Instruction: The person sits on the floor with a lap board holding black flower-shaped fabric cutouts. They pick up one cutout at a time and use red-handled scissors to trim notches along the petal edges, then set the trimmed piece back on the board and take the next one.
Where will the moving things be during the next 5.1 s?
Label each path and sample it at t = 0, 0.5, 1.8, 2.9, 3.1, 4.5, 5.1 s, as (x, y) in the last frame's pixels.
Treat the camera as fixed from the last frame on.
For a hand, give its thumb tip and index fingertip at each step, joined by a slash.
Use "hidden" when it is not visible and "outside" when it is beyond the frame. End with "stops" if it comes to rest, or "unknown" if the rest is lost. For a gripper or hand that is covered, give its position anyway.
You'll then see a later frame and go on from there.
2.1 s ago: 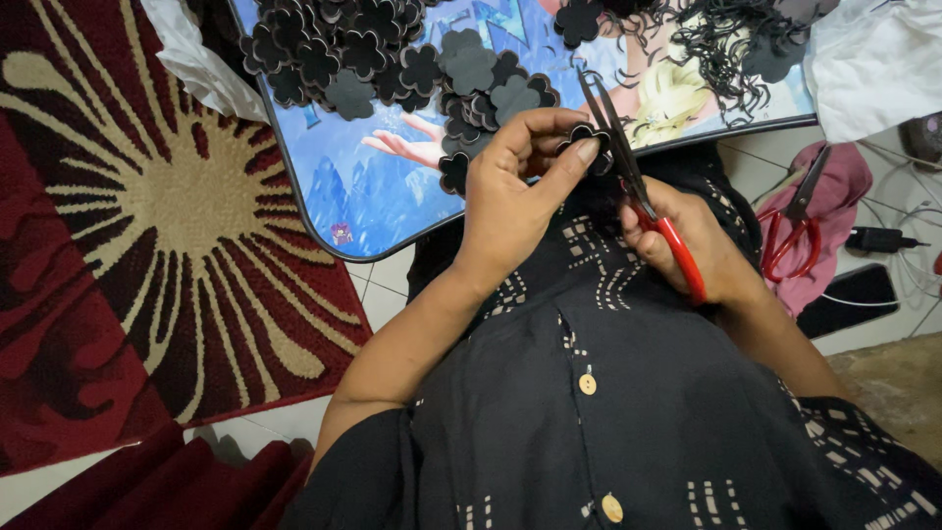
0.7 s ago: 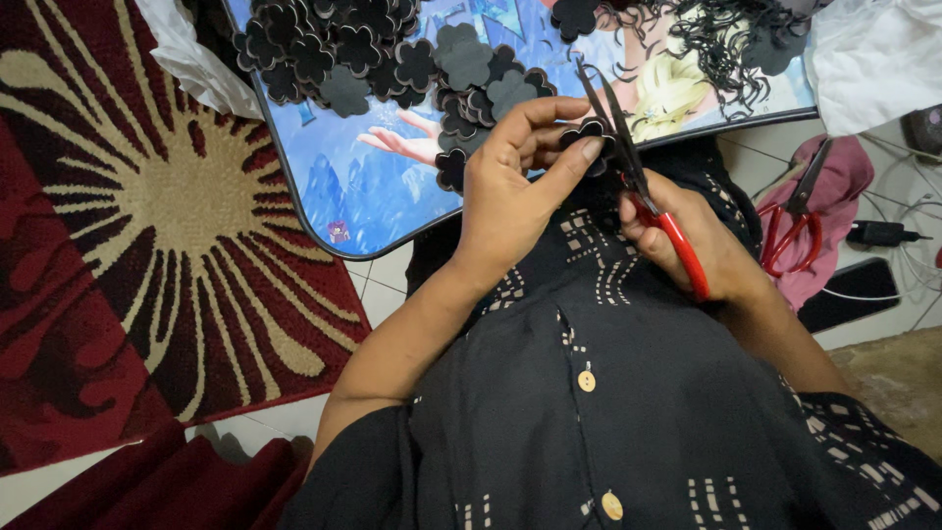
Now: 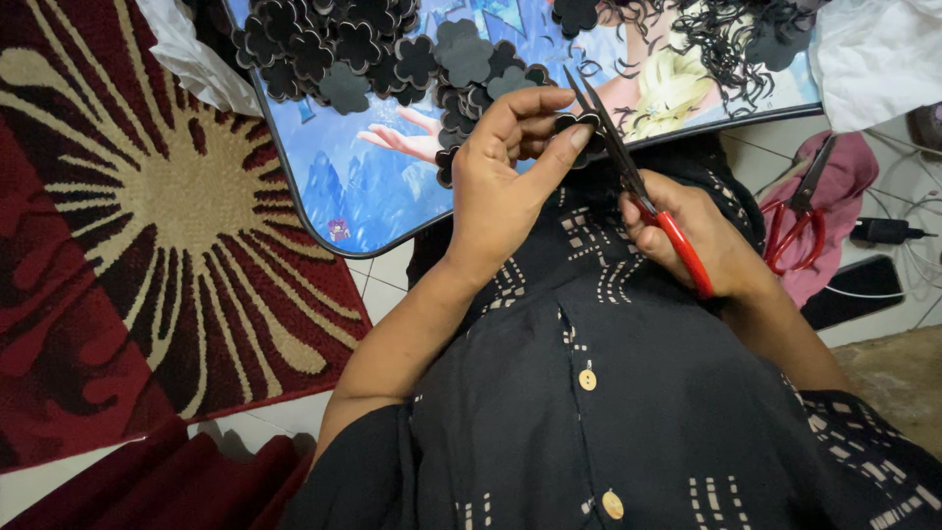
black flower-shaped fabric cutout: (581, 135) (572, 129) (609, 151) (606, 149) (609, 151) (590, 136) (601, 145)
left hand: (578, 136)/(565, 98) (569, 126)/(554, 91) (606, 152)/(604, 123) (607, 146)/(602, 113) (612, 151)/(604, 114) (599, 137)/(579, 82) (611, 150)/(587, 86)
right hand: (634, 236)/(636, 225) (629, 237)/(635, 227) (646, 233)/(622, 195) (651, 238)/(621, 192) (649, 235)/(619, 183) (637, 233)/(638, 219) (647, 236)/(628, 204)

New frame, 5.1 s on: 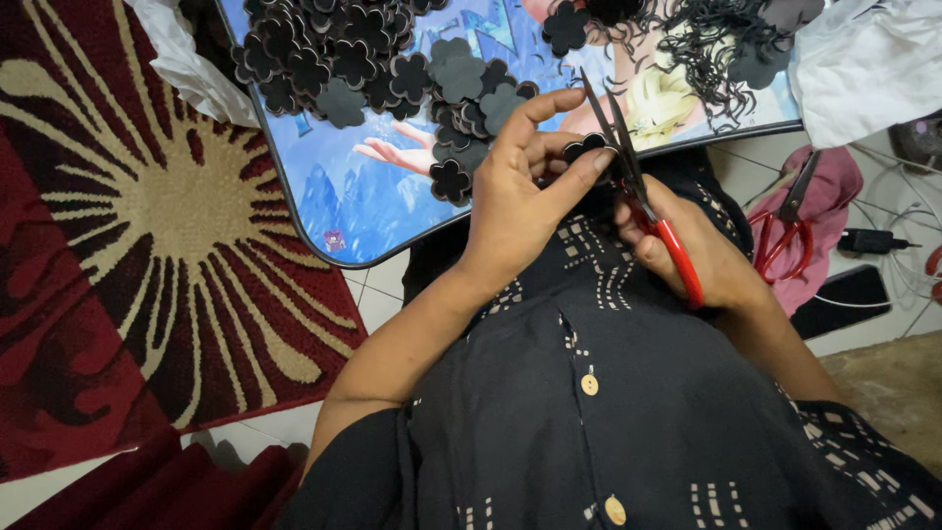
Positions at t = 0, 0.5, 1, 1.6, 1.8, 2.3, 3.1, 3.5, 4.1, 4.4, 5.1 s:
black flower-shaped fabric cutout: (592, 158) (582, 152) (584, 155) (577, 148) (570, 144) (578, 136) (590, 147) (588, 146) (581, 139) (580, 135) (592, 137)
red-handled scissors: (640, 199) (638, 199) (639, 200) (636, 200) (634, 200) (645, 197) (644, 195) (642, 195) (642, 195) (644, 194) (656, 184)
left hand: (602, 163)/(578, 100) (592, 157)/(563, 85) (597, 160)/(567, 85) (587, 154)/(548, 67) (582, 150)/(540, 62) (584, 147)/(563, 85) (594, 157)/(580, 108) (592, 156)/(576, 106) (585, 151)/(562, 91) (584, 147)/(563, 85) (591, 145)/(580, 89)
right hand: (637, 246)/(620, 214) (632, 246)/(628, 226) (629, 244)/(630, 226) (627, 245)/(637, 234) (624, 246)/(635, 236) (645, 251)/(620, 212) (636, 243)/(631, 222) (637, 243)/(636, 227) (634, 243)/(642, 231) (635, 242)/(635, 225) (652, 231)/(631, 210)

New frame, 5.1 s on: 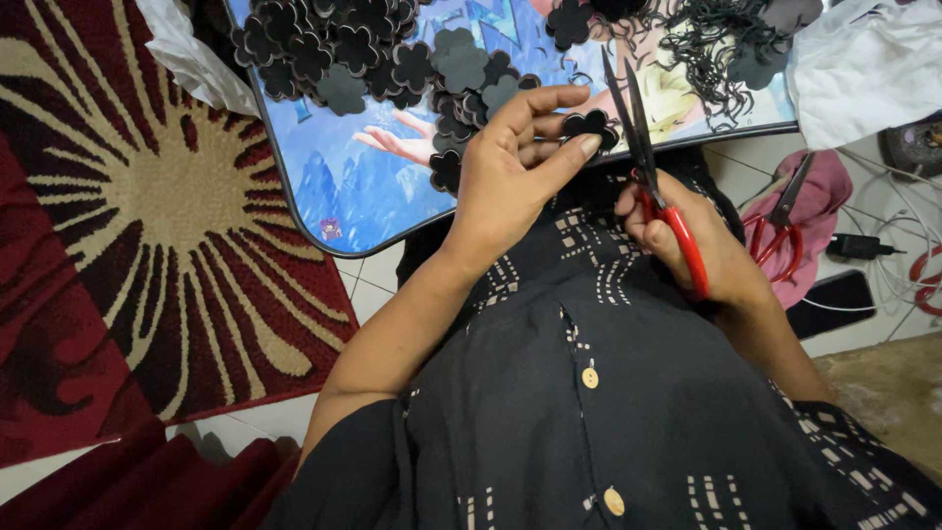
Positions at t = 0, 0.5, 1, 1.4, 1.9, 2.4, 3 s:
black flower-shaped fabric cutout: (590, 135) (581, 126) (574, 116) (573, 113) (580, 116) (586, 111) (587, 99)
red-handled scissors: (652, 184) (650, 182) (649, 183) (646, 183) (644, 186) (658, 183) (707, 168)
left hand: (590, 143)/(580, 87) (573, 127)/(568, 109) (568, 128)/(553, 90) (569, 123)/(555, 102) (578, 126)/(572, 91) (581, 125)/(567, 80) (575, 104)/(571, 70)
right hand: (648, 230)/(627, 210) (645, 226)/(625, 208) (643, 225)/(624, 207) (641, 227)/(622, 209) (635, 228)/(623, 208) (639, 224)/(645, 204) (674, 216)/(739, 193)

